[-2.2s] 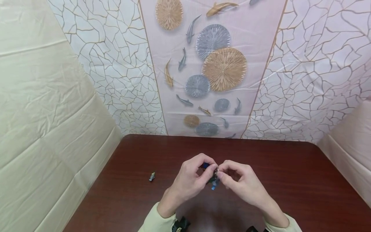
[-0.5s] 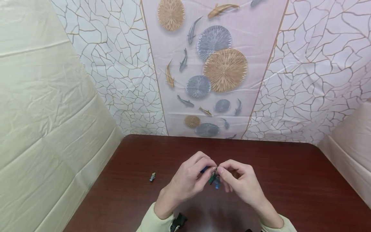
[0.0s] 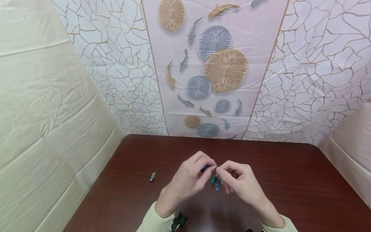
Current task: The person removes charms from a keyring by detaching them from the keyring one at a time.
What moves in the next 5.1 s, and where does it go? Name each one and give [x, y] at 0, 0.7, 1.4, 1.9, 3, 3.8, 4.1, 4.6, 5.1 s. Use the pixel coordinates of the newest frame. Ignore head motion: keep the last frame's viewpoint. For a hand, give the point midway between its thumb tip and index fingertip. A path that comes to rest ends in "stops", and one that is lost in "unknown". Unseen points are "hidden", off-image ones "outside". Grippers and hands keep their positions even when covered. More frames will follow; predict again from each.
bright blue figure charm: [205, 168] [204, 167] [204, 167] [203, 167] [201, 168] [192, 164] hidden hidden hidden
blue and gray figure charm: [217, 186] [216, 181] [217, 180] [214, 178] [216, 179] [219, 183] [220, 184] [220, 185] [223, 186]
left hand: [219, 166] [217, 165] [217, 165] [217, 166] [216, 166] [209, 162] [204, 165] [192, 166] [180, 169]

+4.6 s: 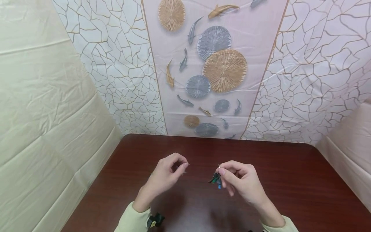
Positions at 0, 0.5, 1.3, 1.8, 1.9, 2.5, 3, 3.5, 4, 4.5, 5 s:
blue and gray figure charm: [219, 184] [222, 185] [222, 186] [221, 186] [222, 186] [222, 183] [219, 184] [216, 183] [217, 184] [214, 179] [208, 181]
left hand: [191, 165] [180, 168] [171, 171] [170, 172] [171, 171] [176, 165] [190, 167] [209, 181] [217, 181] [220, 180] [214, 180]

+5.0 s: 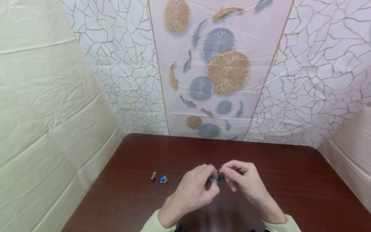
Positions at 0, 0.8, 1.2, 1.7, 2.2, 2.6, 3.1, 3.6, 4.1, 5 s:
keyring with keys and charms: [220, 175] [221, 175] [219, 174] [220, 178] [219, 179] [223, 180] [223, 179] [223, 182] [222, 185] [223, 186]
right hand: [225, 170] [227, 172] [226, 173] [224, 175] [224, 178] [227, 175] [227, 174] [227, 174] [226, 177] [226, 178]

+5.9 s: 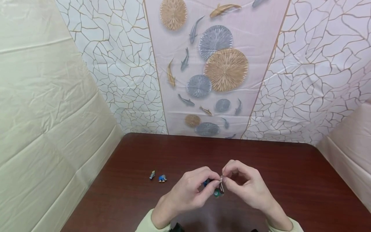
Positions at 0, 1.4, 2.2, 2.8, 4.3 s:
blue and gray figure charm: [206, 183] [206, 187] [208, 185] hidden [211, 173]
left hand: [223, 182] [223, 184] [225, 184] [223, 181] [224, 172]

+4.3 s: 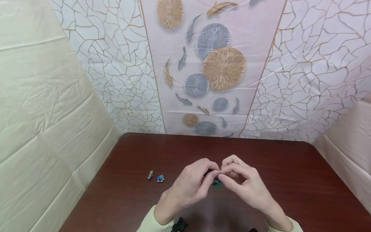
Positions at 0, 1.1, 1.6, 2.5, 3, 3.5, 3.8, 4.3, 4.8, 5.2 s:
keyring with keys and charms: [219, 179] [221, 176] [218, 175] [217, 174] [215, 173] [215, 174] [214, 172] stops
blue and gray figure charm: [209, 173] [209, 169] [205, 166] [209, 166] hidden hidden hidden hidden hidden [201, 164]
left hand: [222, 172] [223, 169] [219, 165] [219, 165] [219, 165] [218, 165] [218, 165] [217, 164] [218, 165] [215, 162]
right hand: [223, 178] [224, 173] [221, 175] [221, 175] [220, 171] stops

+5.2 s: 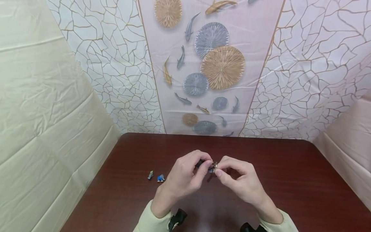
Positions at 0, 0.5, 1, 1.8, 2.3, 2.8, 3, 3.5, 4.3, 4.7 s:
blue and gray figure charm: [201, 164] [202, 168] [190, 167] [181, 176] [177, 183] [177, 183] [177, 182] [177, 182] hidden hidden
left hand: [214, 162] [206, 159] [193, 159] [187, 169] [183, 175] [183, 176] [183, 173] [187, 167] [200, 161] [210, 162]
right hand: [219, 172] [223, 168] [225, 168] [224, 166] [226, 166] [226, 166] [225, 166] [226, 166] [223, 168] [222, 169]

